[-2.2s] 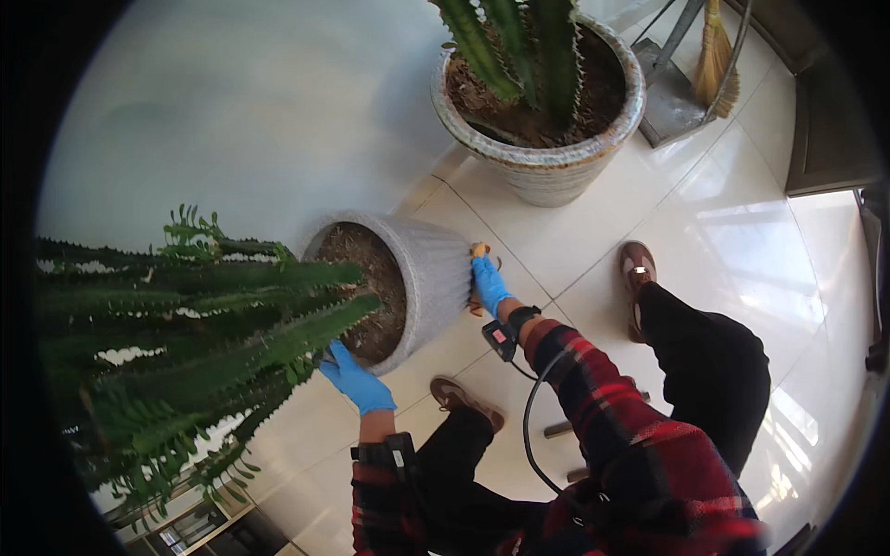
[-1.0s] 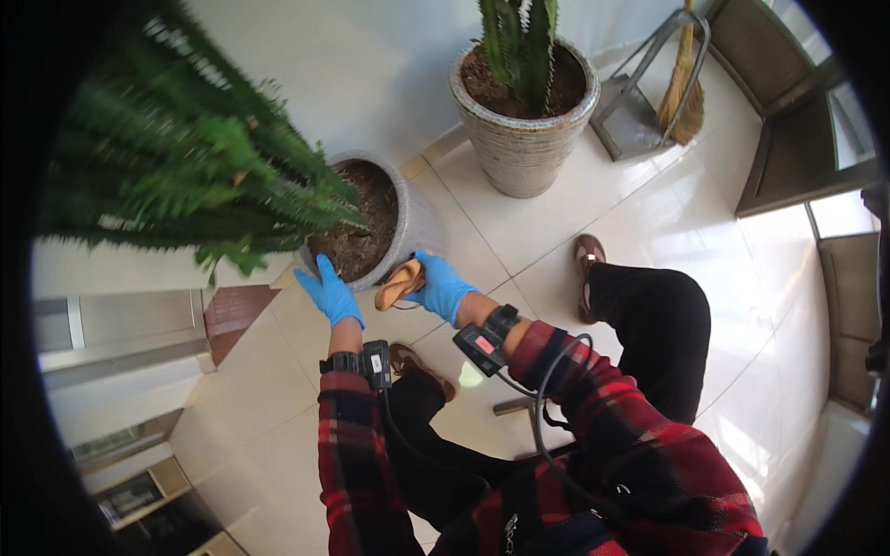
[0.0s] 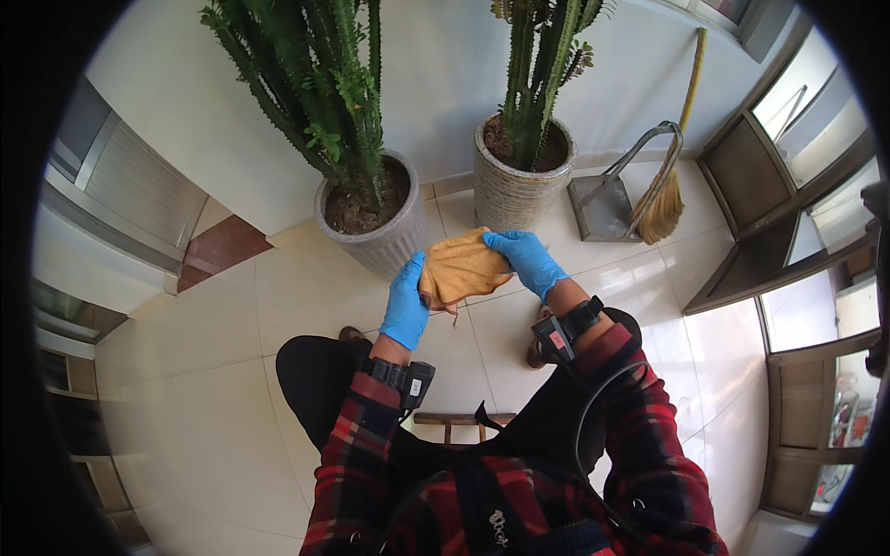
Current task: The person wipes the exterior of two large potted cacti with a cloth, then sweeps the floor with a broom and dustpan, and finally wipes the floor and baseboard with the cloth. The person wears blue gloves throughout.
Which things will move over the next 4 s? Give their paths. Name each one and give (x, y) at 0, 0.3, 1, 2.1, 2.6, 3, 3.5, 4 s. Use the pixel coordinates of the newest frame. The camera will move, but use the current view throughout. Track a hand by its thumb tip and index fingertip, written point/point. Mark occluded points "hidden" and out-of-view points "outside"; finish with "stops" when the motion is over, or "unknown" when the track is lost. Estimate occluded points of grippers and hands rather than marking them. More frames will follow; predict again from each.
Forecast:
orange cleaning cloth: (463, 268) (447, 273) (474, 270) (512, 261) (479, 246) (472, 154) (473, 136) (472, 146)
left hand: (411, 252)/(430, 252) (418, 238)/(444, 238) (419, 234)/(425, 248) (476, 259)/(480, 247) (449, 224)/(471, 216) (465, 148)/(472, 147) (472, 132)/(486, 138) (468, 145)/(477, 149)
right hand: (483, 236)/(485, 241) (470, 274)/(475, 224) (512, 226)/(492, 233) (539, 224)/(540, 235) (520, 224)/(522, 213) (561, 163)/(578, 149) stops

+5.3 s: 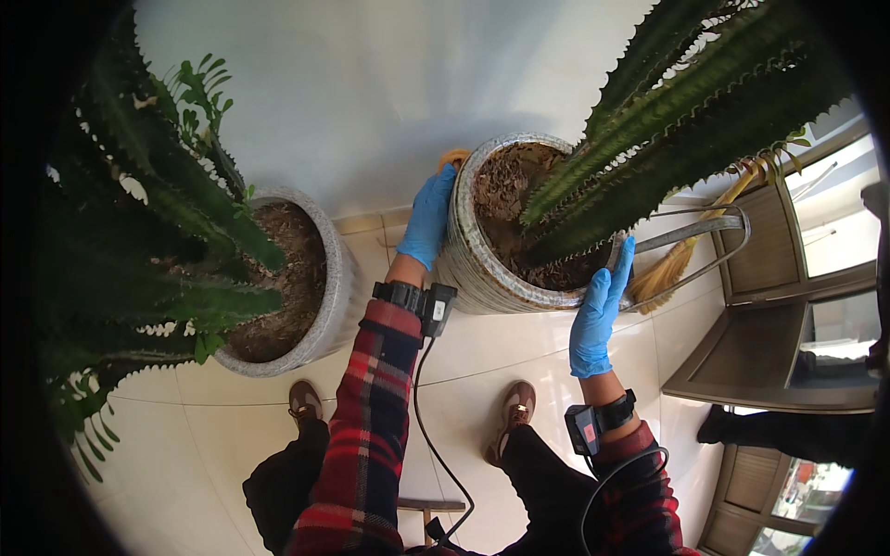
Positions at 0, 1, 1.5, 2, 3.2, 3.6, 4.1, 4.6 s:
orange cleaning cloth: (453, 160) (493, 322) (428, 255) (484, 318) (335, 300) (364, 295) (365, 347) (599, 287)
left hand: (443, 162)/(459, 163) (442, 284)/(450, 273) (428, 252)/(441, 245) (445, 276)/(453, 266) (301, 337)/(290, 309) (288, 341)/(279, 326) (287, 330)/(275, 318) (417, 261)/(393, 222)

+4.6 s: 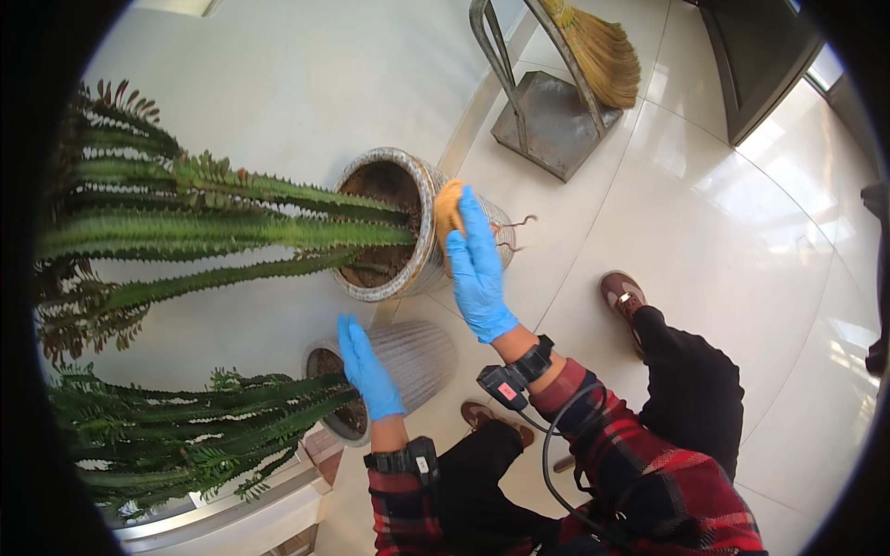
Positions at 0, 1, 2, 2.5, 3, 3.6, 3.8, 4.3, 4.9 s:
orange cleaning cloth: (448, 211) (442, 172) (487, 200) (472, 190) (498, 273) (498, 232) (478, 195) (462, 189) (427, 290)
left hand: (352, 328)/(342, 316) (357, 286)/(333, 284) (350, 290)/(330, 293) (344, 299)/(327, 296) (347, 291)/(332, 284) (356, 276)/(333, 275) (355, 276)/(333, 279) (360, 271)/(336, 278) (399, 301)/(419, 276)
right hand: (454, 235)/(470, 195) (451, 192)/(444, 171) (488, 211)/(485, 198) (473, 187)/(468, 194) (507, 252)/(498, 252) (484, 218)/(493, 206) (469, 204)/(479, 189) (445, 210)/(467, 177) (429, 321)/(421, 286)

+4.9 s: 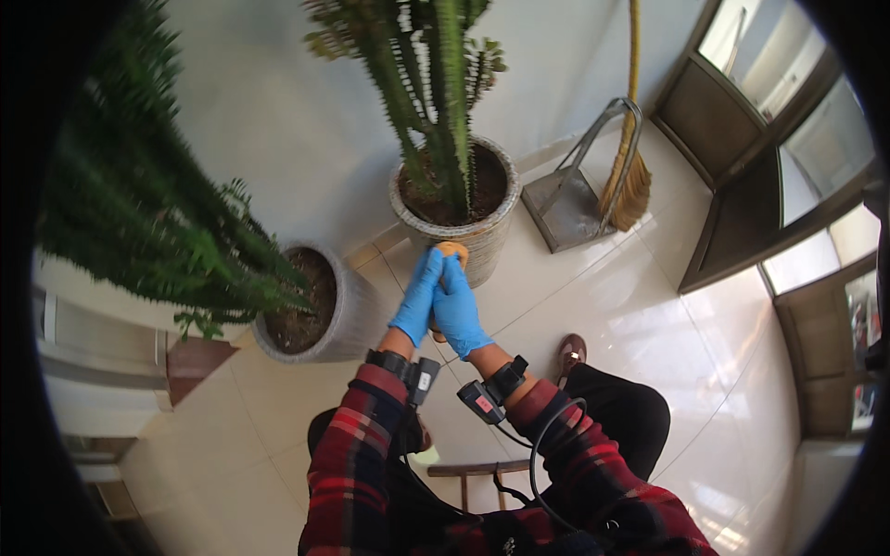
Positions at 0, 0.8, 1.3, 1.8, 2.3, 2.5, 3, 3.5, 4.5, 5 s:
orange cleaning cloth: (449, 257) (403, 227) (399, 149) (417, 249) (405, 222) (409, 241) (428, 274) (431, 268) (458, 266) (474, 279)
left hand: (432, 250)/(440, 246) (411, 217)/(405, 217) (406, 148)/(413, 158) (422, 243)/(417, 237) (403, 216)/(417, 220) (406, 241)/(419, 236) (424, 265)/(436, 263) (414, 254)/(431, 255) (439, 246)/(454, 229) (427, 238)/(456, 230)
right hand: (435, 282)/(444, 252) (474, 231)/(468, 216) (477, 231)/(469, 218) (476, 232)/(468, 218) (478, 235)/(472, 220) (478, 235)/(472, 219) (479, 234)/(472, 218) (481, 233)/(476, 219) (468, 238)/(458, 211) (471, 291)/(456, 240)

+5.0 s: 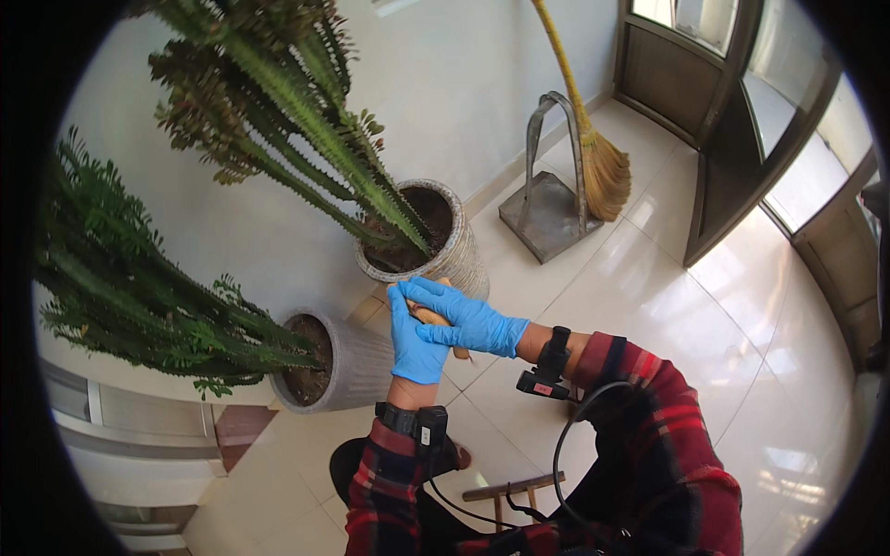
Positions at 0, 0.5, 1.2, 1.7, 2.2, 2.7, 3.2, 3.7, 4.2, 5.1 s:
orange cleaning cloth: (434, 314) (497, 176) (487, 194) (500, 214) (454, 262) (374, 290) (374, 281) (385, 325) (378, 297) (384, 298)
left hand: (388, 287)/(418, 273) (351, 280)/(345, 279) (359, 282)/(356, 276) (368, 276)/(355, 272) (364, 284)/(359, 288) (344, 379)/(348, 359) (342, 406)/(345, 388) (348, 417)/(349, 387) (361, 411)/(361, 380) (365, 406)/(364, 377)
right hand: (419, 327)/(402, 284) (486, 207)/(481, 192) (436, 219)/(427, 226) (486, 271)/(486, 266) (484, 291)/(483, 301) (408, 329)/(399, 307) (409, 308)/(407, 295) (440, 370)/(420, 363) (428, 342)/(413, 324) (421, 334)/(417, 324)

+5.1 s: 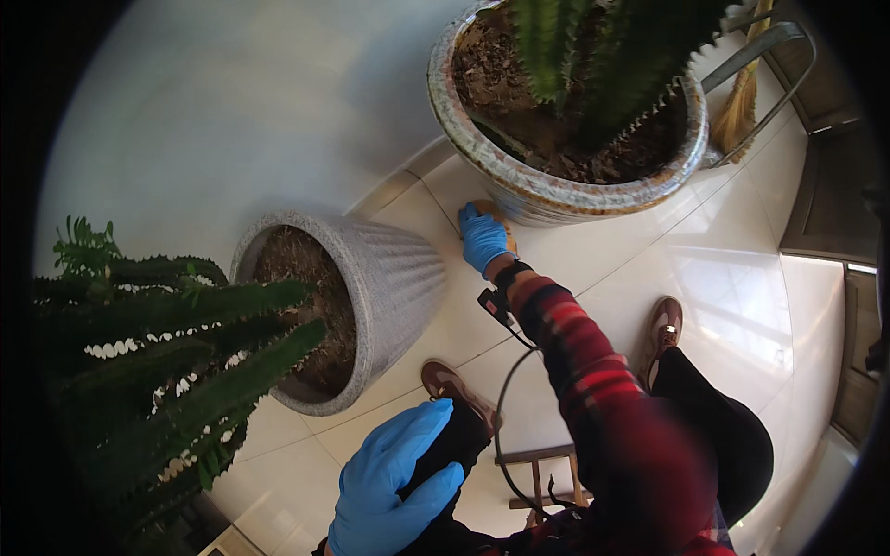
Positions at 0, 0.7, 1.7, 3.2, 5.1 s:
orange cleaning cloth: (491, 220) (491, 237) (482, 294) (719, 206) (733, 264)
left hand: (448, 465)/(444, 412) (441, 463)/(438, 413) (446, 463)/(443, 413) (457, 310)/(422, 264) (473, 140)/(405, 141)
right hand: (472, 236)/(467, 218) (477, 249)/(467, 220) (484, 234)/(469, 209) (597, 224)/(602, 194) (652, 248)/(657, 238)

